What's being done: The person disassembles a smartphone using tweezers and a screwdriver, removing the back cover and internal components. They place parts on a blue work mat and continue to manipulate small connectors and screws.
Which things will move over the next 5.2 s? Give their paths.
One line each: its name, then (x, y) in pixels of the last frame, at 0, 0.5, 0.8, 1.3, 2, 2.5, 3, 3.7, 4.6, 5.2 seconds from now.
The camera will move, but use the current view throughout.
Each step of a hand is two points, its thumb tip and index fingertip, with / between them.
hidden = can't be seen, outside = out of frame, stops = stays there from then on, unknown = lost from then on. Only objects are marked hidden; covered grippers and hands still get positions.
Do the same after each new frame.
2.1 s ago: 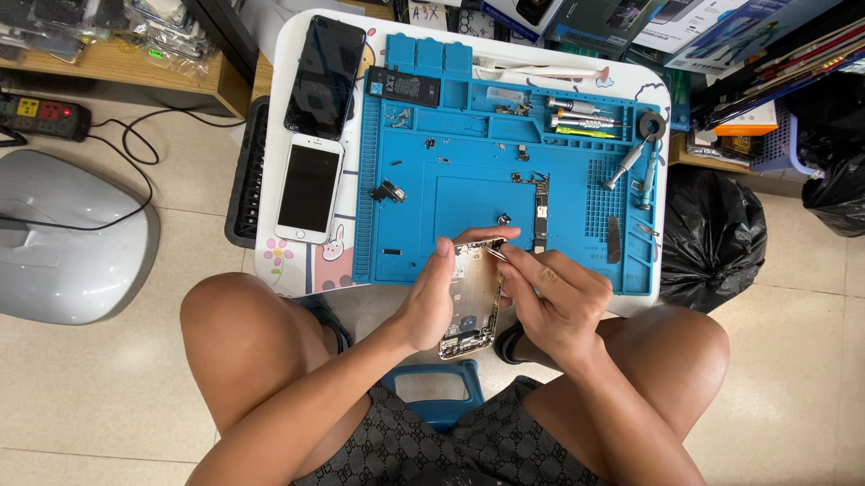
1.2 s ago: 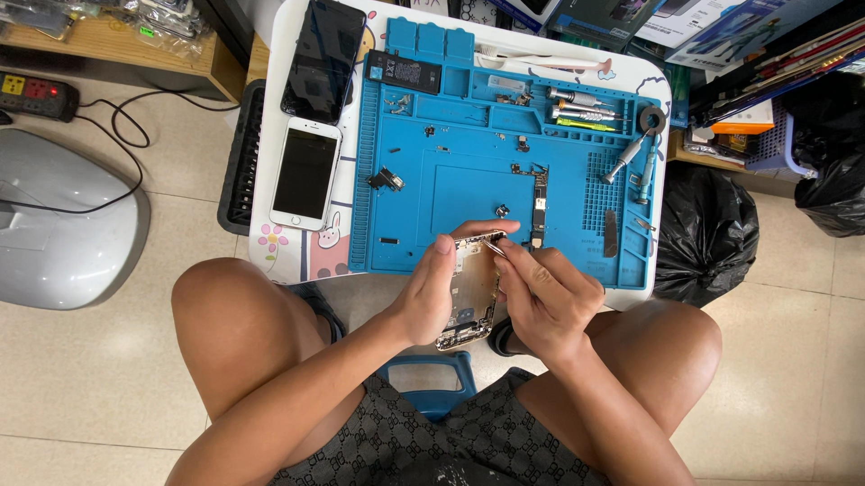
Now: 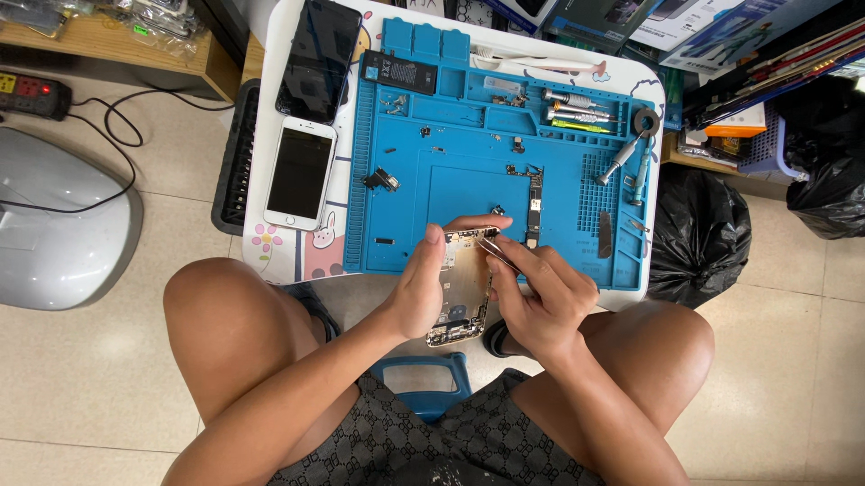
gold phone rear housing: (461, 286) (462, 284) (462, 284) (462, 285) (462, 278) (450, 277) (456, 286) (456, 280) (430, 260) (592, 188)
curved metal tweezers: (504, 259) (503, 257) (499, 256) (500, 255) (521, 252) (549, 230) (536, 234) (534, 243) (507, 286) (641, 253)
left hand: (436, 227)/(510, 227) (440, 227)/(509, 221) (444, 228)/(510, 225) (451, 229)/(515, 232) (448, 215)/(502, 209) (403, 198)/(503, 196) (408, 212)/(503, 196) (410, 214)/(494, 196) (359, 175)/(400, 142) (387, 183)/(374, 155)
right hand: (494, 253)/(499, 240) (494, 250)/(495, 239) (495, 250)/(493, 243) (495, 250)/(492, 243) (510, 248)/(507, 236) (545, 227)/(541, 209) (525, 229)/(525, 214) (521, 238)/(525, 221) (467, 277)/(474, 305) (605, 230)/(596, 276)

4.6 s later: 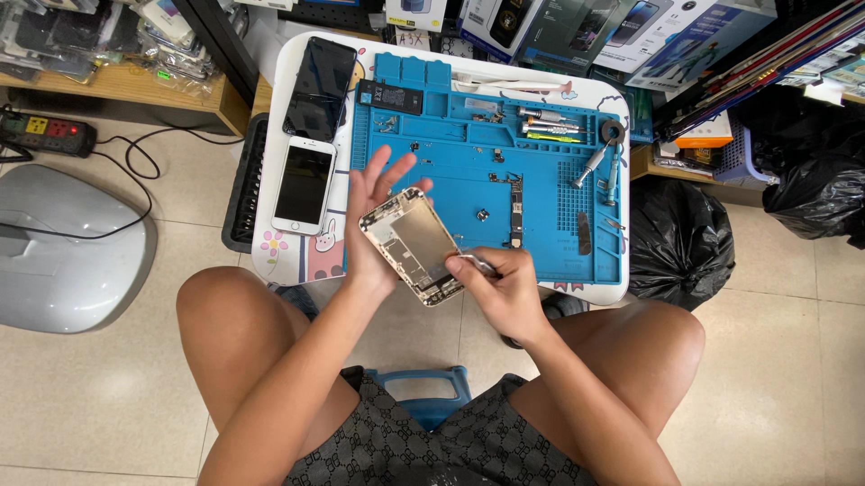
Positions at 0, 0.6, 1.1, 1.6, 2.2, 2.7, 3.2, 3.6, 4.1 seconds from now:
gold phone rear housing: (415, 246) (550, 175) (536, 164) (513, 167) (505, 170) (506, 169) (497, 176) (455, 196) (435, 208)
curved metal tweezers: (484, 266) (596, 228) (583, 209) (561, 207) (554, 207) (554, 206) (547, 212) (511, 228) (482, 244)
left hand: (351, 173)/(387, 147) (376, 180)/(363, 155) (372, 131)/(372, 113) (388, 110)/(401, 90) (389, 123)/(391, 112) (389, 109)/(385, 109) (401, 111)/(395, 121) (430, 160)/(446, 183) (432, 165)/(450, 169)
right hand: (448, 259)/(456, 284) (564, 210)/(561, 251) (551, 196)/(545, 230) (532, 194)/(527, 217) (528, 195)/(519, 216) (527, 196)/(519, 229) (520, 202)/(512, 233) (483, 214)/(488, 251) (444, 236)/(467, 269)

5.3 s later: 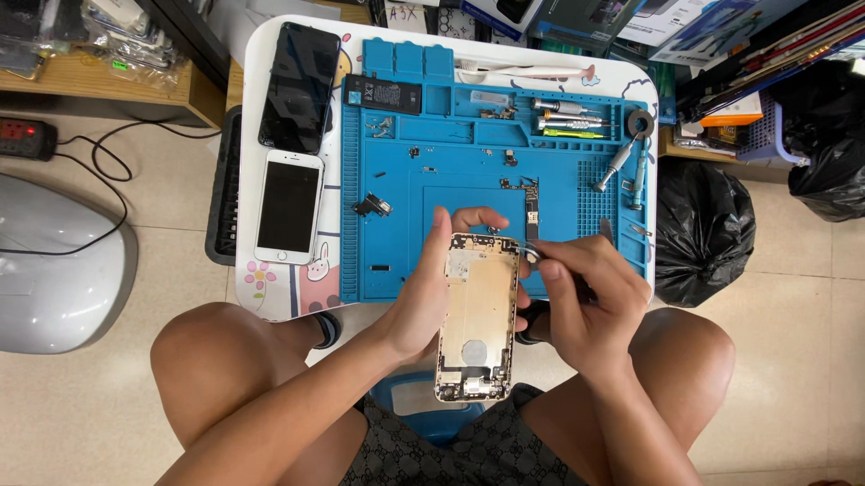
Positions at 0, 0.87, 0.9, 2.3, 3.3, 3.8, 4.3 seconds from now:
curved metal tweezers: (546, 262) (524, 265) (524, 266) (531, 274) (530, 271) (526, 271) (574, 274)
left hand: (441, 213)/(508, 225) (455, 220)/(513, 235) (456, 221)/(514, 236) (461, 238)/(502, 251) (459, 241)/(504, 249) (462, 240)/(507, 252) (449, 230)/(491, 237)
right hand: (548, 255)/(537, 244) (523, 256)/(522, 254) (523, 257)/(522, 255) (526, 266)/(527, 268) (530, 266)/(533, 264) (526, 269)/(528, 266) (569, 276)/(563, 268)

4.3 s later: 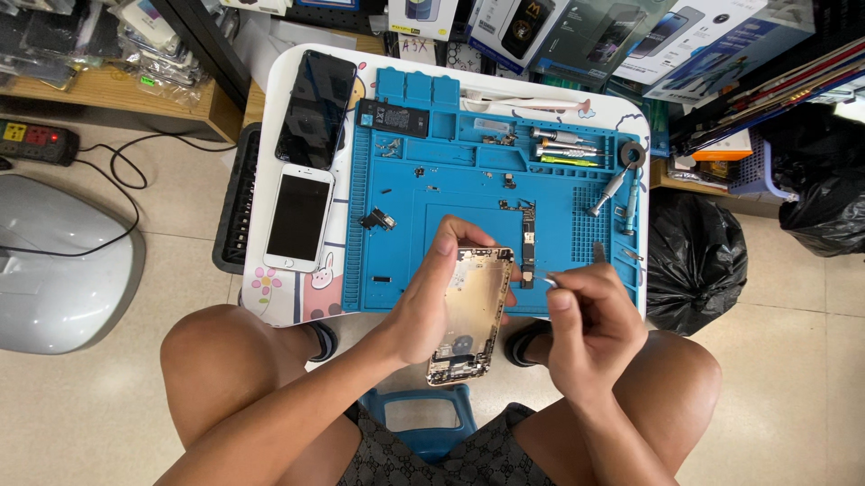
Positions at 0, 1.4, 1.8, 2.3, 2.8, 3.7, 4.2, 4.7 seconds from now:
gold phone rear housing: (470, 316) (419, 222) (432, 242) (456, 286) (486, 317) (456, 280) (456, 271) (458, 265)
curved metal tweezers: (565, 288) (534, 286) (478, 298) stops
left hand: (451, 240)/(489, 250) (401, 294)/(454, 148) (360, 298)/(489, 185) (377, 345)/(518, 235) (425, 385)/(525, 270) (375, 321)/(512, 268) (379, 304)/(516, 258) (382, 288)/(514, 255)
right hand: (560, 289)/(555, 283) (529, 280)/(499, 263) (482, 296)/(469, 284) (480, 297)/(468, 291) (505, 302)/(506, 320) (483, 295)/(477, 302) stops

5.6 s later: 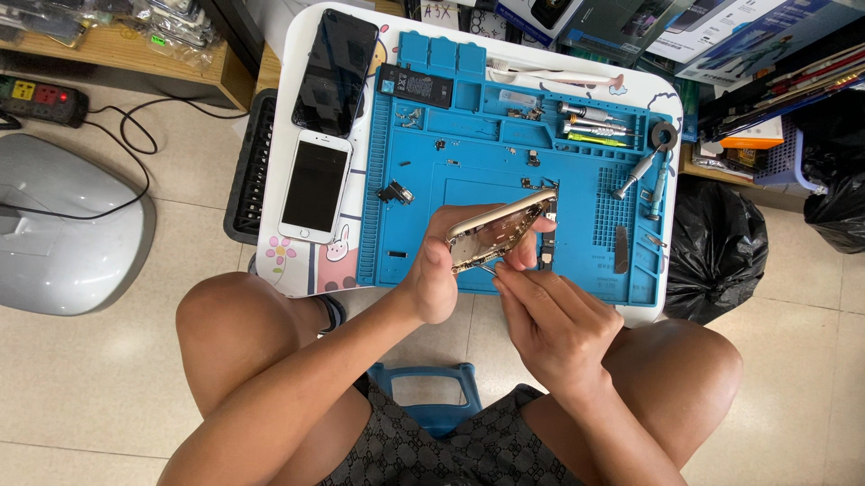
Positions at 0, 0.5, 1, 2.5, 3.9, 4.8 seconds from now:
gold phone rear housing: (497, 231) (498, 221) (466, 191) (494, 214) (525, 242) (504, 223)
curved metal tweezers: (501, 277) (511, 275) (571, 270) (586, 247) (630, 242) (632, 243)
left hand: (428, 248)/(549, 230) (434, 231)/(548, 217) (402, 174)/(535, 187) (444, 182)/(555, 217) (474, 201)/(567, 220) (465, 189)/(556, 205)
right hand: (504, 271)/(495, 274) (510, 268)/(503, 269) (558, 260)/(567, 253) (579, 239)/(581, 234) (562, 230)/(585, 230) (586, 224)/(587, 232)

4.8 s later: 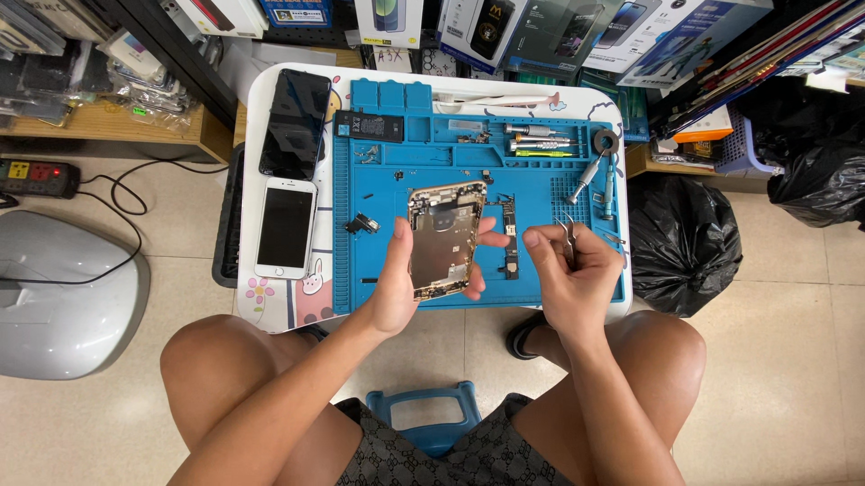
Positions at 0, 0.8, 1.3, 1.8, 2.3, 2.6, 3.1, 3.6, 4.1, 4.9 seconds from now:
gold phone rear housing: (445, 240) (428, 243) (435, 268) (418, 256) (417, 252) (418, 248) (390, 217) (399, 216) stops
curved metal tweezers: (570, 244) (465, 275) (468, 283) (447, 287) stops
left hand: (402, 215)/(492, 219) (375, 299)/(470, 224) (380, 321)/(473, 235) (363, 309)/(463, 244) (353, 300)/(458, 262) (356, 291)/(458, 258) (333, 221)/(449, 206) (341, 205)/(454, 208) (330, 200)/(454, 199) (329, 200)/(452, 202)
right hand: (528, 232)/(531, 239) (465, 274)/(462, 275) (468, 279)/(461, 279) (451, 282)/(442, 283) stops

